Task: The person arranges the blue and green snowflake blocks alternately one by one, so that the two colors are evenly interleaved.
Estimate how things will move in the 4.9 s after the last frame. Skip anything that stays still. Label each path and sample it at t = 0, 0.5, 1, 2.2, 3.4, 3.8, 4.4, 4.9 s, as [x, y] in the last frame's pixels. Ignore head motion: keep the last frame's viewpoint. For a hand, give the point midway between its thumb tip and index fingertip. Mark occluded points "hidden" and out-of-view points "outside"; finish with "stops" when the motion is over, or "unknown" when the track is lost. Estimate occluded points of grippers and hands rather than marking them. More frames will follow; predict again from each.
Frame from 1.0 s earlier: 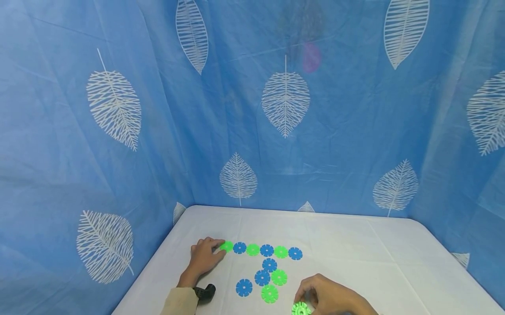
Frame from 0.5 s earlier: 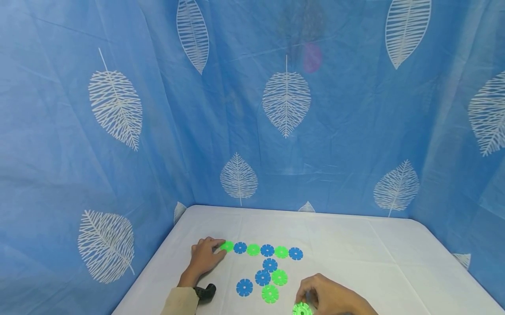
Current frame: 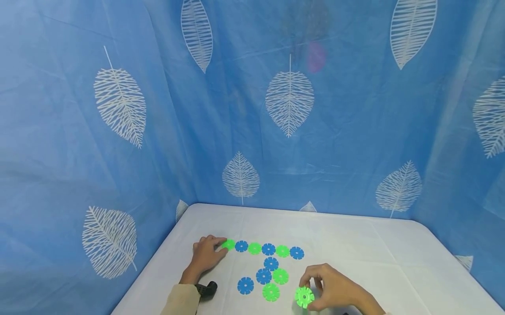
green snowflake block: [304, 297] [311, 258] [311, 241] [315, 245] [312, 254] stops
right hand: [307, 299] [313, 262] [313, 245] [316, 248] [313, 257] [314, 257] [314, 255] [306, 246]

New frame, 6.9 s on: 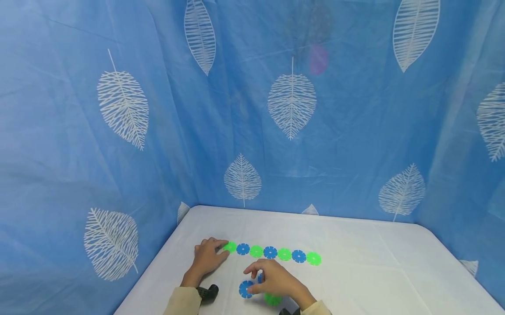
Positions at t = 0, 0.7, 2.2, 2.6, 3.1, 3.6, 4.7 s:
blue snowflake block: [247, 289] [247, 289] [247, 289] [247, 290] [245, 286] [250, 270] [303, 234]
right hand: [247, 284] [244, 295] [245, 292] [245, 292] [242, 288] [249, 273] [304, 238]

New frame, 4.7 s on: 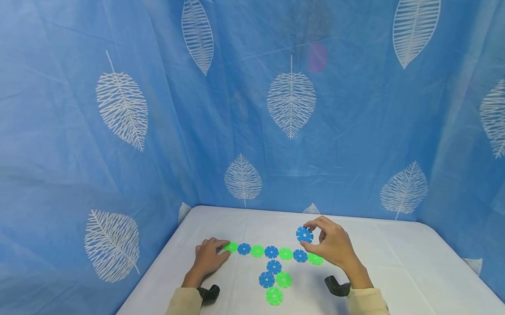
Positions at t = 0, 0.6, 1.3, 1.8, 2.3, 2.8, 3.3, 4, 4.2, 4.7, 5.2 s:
blue snowflake block: [305, 234] [324, 241] [331, 251] [330, 256] stops
right hand: [306, 238] [325, 244] [330, 253] [330, 259] [332, 260] [331, 260] [331, 259] [332, 233] [327, 234] [318, 235] [301, 242]

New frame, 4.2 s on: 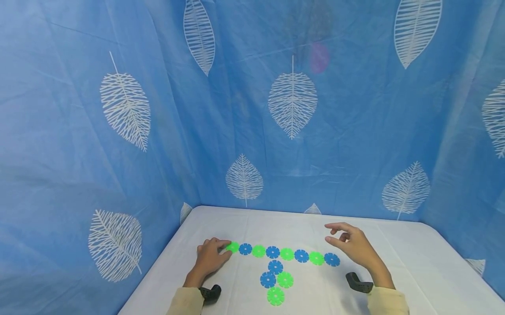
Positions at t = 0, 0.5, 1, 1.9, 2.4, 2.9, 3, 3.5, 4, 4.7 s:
right hand: [328, 234] [320, 235] [302, 242] [285, 265] [285, 277] [286, 282] stops

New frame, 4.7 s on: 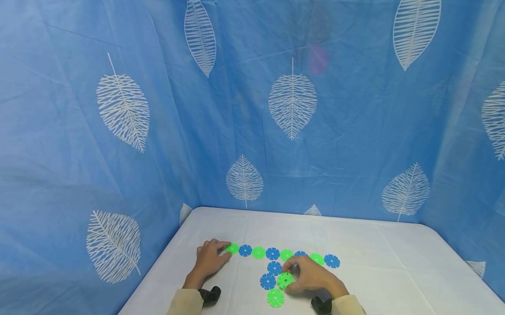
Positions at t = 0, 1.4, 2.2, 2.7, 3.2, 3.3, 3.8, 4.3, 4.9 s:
green snowflake block: [286, 281] [326, 241] [345, 246] [347, 254] [349, 256] stops
right hand: [286, 284] [326, 244] [345, 249] [348, 256] [349, 258] [349, 258] [349, 259] [349, 255] [340, 236]

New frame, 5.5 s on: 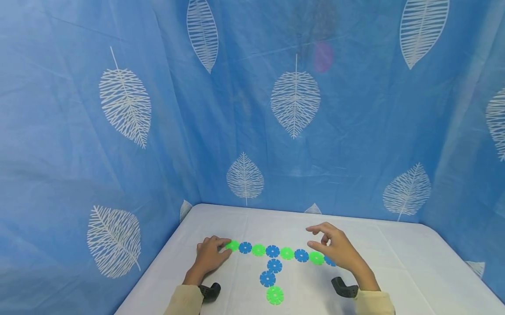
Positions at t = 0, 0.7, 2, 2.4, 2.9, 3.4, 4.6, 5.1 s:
right hand: [309, 239] [286, 257] [278, 270] stops

